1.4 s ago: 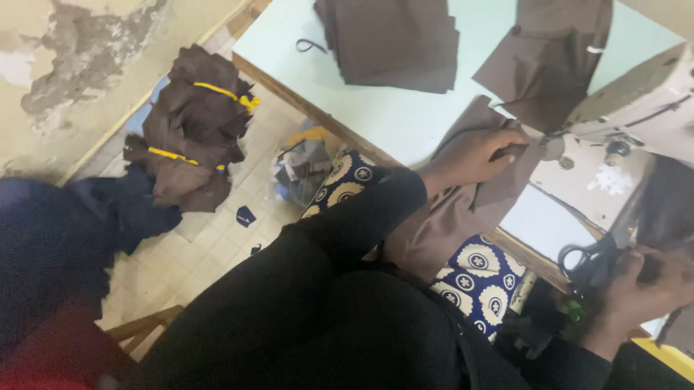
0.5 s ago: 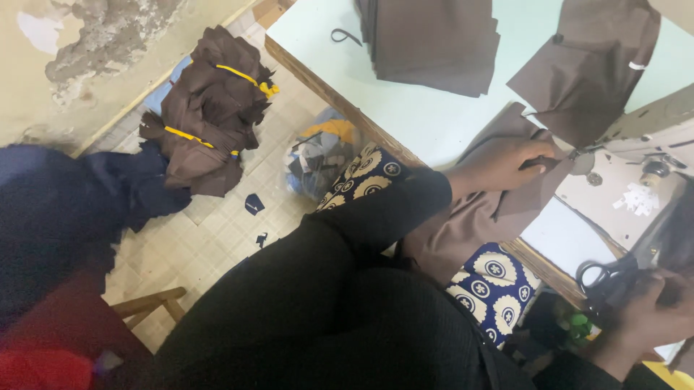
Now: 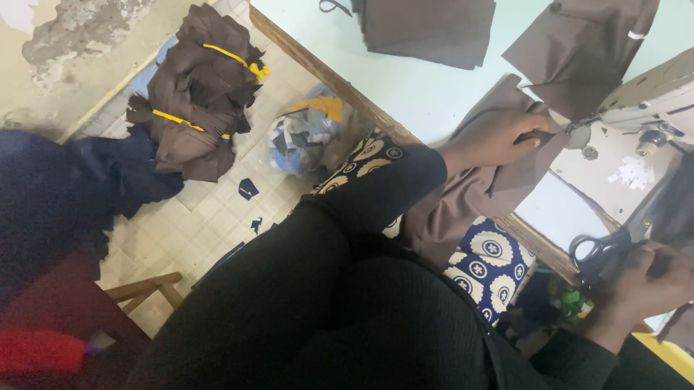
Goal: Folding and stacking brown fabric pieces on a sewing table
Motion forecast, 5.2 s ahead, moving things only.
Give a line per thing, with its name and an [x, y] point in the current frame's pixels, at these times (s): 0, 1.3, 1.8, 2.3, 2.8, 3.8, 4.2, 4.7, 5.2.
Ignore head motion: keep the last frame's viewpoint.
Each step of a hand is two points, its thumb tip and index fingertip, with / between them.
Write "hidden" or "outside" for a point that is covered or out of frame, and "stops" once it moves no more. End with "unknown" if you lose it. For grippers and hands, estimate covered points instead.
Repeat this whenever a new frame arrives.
brown fabric panel: [488, 182] [485, 182] [481, 186] [482, 188] [478, 185] [483, 181] [483, 177] [485, 177] [501, 171]
left hand: [538, 140]/[549, 134] [541, 139]/[544, 131] [543, 141]/[541, 139] [548, 135]/[551, 130] [543, 133]/[556, 122] [544, 129]/[550, 117] [531, 140]/[548, 113] [557, 112]/[568, 91] [542, 116]/[573, 83]
right hand: [646, 246]/[643, 243] [647, 246]/[656, 242] [649, 250]/[654, 244] [650, 250]/[652, 247] [648, 244]/[654, 249] [655, 249]/[655, 244] [644, 245]/[653, 248] [564, 189]/[571, 185] [549, 172]/[554, 171]

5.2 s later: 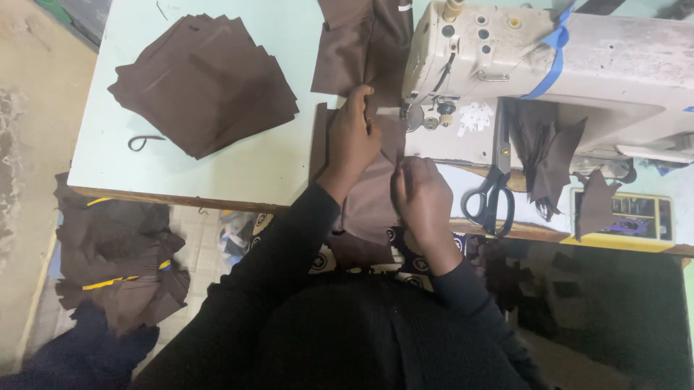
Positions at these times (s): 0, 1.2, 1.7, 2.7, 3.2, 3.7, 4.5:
brown fabric panel: [367, 190] [369, 196] [368, 198] [373, 189] [369, 180] [369, 175] [357, 138]
small brown fabric triangle: [388, 135] [393, 138] [391, 140] [395, 132] [396, 123] [396, 84] [380, 77]
left hand: [370, 123]/[370, 90] [397, 150]/[397, 123] [386, 140]/[390, 117] [405, 149]/[398, 116] [405, 143]/[399, 104] [406, 146]/[400, 92] [392, 178]/[397, 172]
right hand: [400, 170]/[403, 167] [395, 172]/[397, 168] [400, 168]/[402, 162] [623, 147]/[621, 143] [588, 168]/[588, 160] [486, 186]/[484, 172] [403, 177]/[400, 176]

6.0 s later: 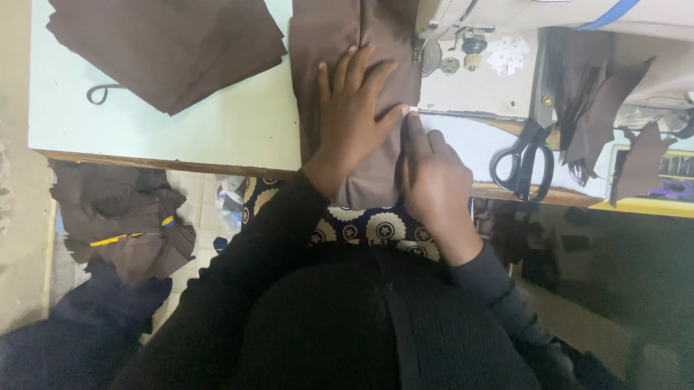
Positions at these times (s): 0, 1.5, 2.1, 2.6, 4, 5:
brown fabric panel: [363, 92] [353, 87] [343, 63] [344, 55] outside outside
small brown fabric triangle: hidden [411, 189] [396, 144] [397, 142] [397, 63] [384, 33]
small white label: [411, 109] [410, 42] stops
left hand: [404, 108]/[391, 63] [422, 185]/[433, 140] [400, 155]/[410, 126] [399, 162]/[403, 132] [409, 84]/[418, 30] [349, 176]/[347, 159]
right hand: [407, 151]/[413, 113] [424, 172]/[423, 159] [409, 112]/[405, 106] [429, 131]/[409, 113] [651, 127]/[665, 103] [348, 210]/[377, 128]

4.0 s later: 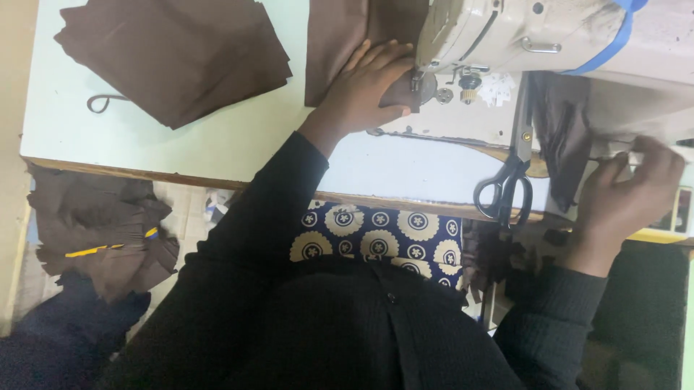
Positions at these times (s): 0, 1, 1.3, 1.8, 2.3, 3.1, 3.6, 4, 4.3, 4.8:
brown fabric panel: hidden [251, 126] [443, 248] [383, 188] [376, 179] [363, 147] [367, 171] [366, 175] [370, 175] [364, 172]
small brown fabric triangle: [399, 92] [388, 64] [388, 64] [388, 64] [388, 64] [388, 64] hidden hidden hidden hidden
small brown fabric triangle: hidden hidden hidden hidden hidden [442, 191] [400, 113] [404, 113] stops
left hand: [409, 111]/[419, 63] [356, 197]/[355, 180] [378, 254]/[391, 206] [359, 114]/[364, 116] [400, 167]/[408, 122] [424, 197]/[419, 195] [394, 114]/[383, 98] [394, 108]/[390, 84] [394, 105]/[395, 75] [413, 133]/[410, 95]
right hand: [626, 161]/[638, 141] [353, 230]/[387, 154] [567, 204]/[569, 189] [363, 279]/[347, 271] [565, 187]/[575, 168] [443, 200]/[462, 172] [576, 155]/[604, 152] [407, 148]/[411, 143] [419, 157]/[413, 149] [530, 140]/[530, 129]

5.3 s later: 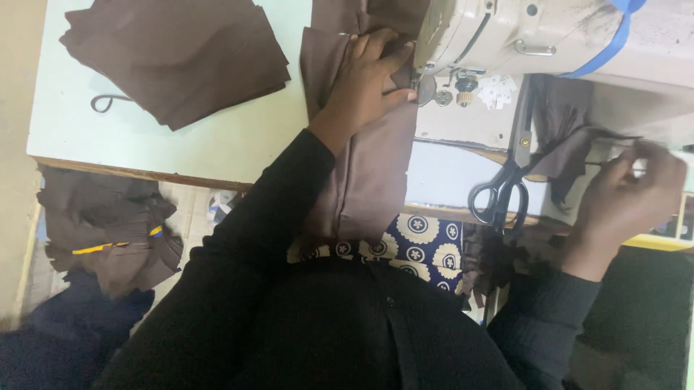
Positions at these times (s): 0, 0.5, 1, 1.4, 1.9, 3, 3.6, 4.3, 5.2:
brown fabric panel: [365, 141] [365, 145] [353, 121] [347, 128] [347, 131] [352, 124] [357, 102] [345, 107] [344, 102]
small brown fabric triangle: [400, 74] [400, 79] [392, 55] [392, 55] [392, 55] hidden hidden hidden hidden
small brown fabric triangle: hidden hidden hidden hidden hidden hidden hidden [411, 211] [391, 167]
small white label: hidden hidden hidden hidden [397, 172] [406, 119] [408, 74] stops
left hand: [413, 97]/[411, 47] [411, 106]/[408, 58] [396, 171]/[402, 136] [394, 177]/[402, 142] [389, 174]/[387, 170] [400, 117]/[401, 88] [394, 105]/[406, 57] [413, 197]/[434, 174] [392, 185]/[397, 158]
right hand: [640, 151]/[639, 143] [611, 144]/[607, 136] [528, 120]/[524, 111] [530, 82]/[530, 79] [402, 178]/[402, 176] [407, 148]/[409, 121] [555, 155]/[555, 153] [418, 199]/[426, 187] [418, 134]/[420, 130]

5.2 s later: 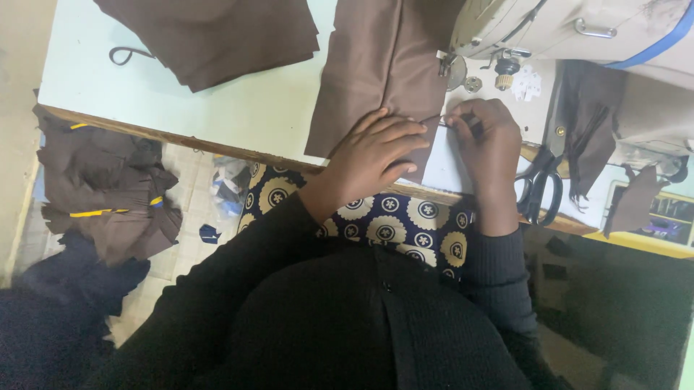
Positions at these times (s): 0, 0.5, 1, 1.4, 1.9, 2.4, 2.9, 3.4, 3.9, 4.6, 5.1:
brown fabric panel: [382, 76] [387, 45] [380, 18] [389, 13] [410, 1] outside stops
brown fabric panel: hidden hidden hidden hidden hidden [211, 1] outside [456, 213] [385, 143] [384, 143] [387, 136]
small brown fabric triangle: [418, 149] [424, 114] [432, 65] [433, 74] [421, 41] stops
left hand: [418, 168]/[427, 141] [432, 130]/[440, 105] [440, 76]/[445, 53] [436, 92]/[453, 45] outside [285, 42]/outside [249, 35]/[245, 41] [395, 159]/[407, 132] [343, 94]/[355, 95] [419, 180]/[432, 151] [518, 174]/[537, 179]
right hand: [449, 119]/[452, 114] [452, 104]/[449, 78] [693, 147]/outside [661, 160]/[669, 146] [455, 159]/[454, 137] [424, 166]/[414, 144] [419, 159]/[414, 142] [590, 200]/[585, 181] [384, 262]/[385, 234] [601, 199]/[610, 195] [545, 200]/[554, 193]

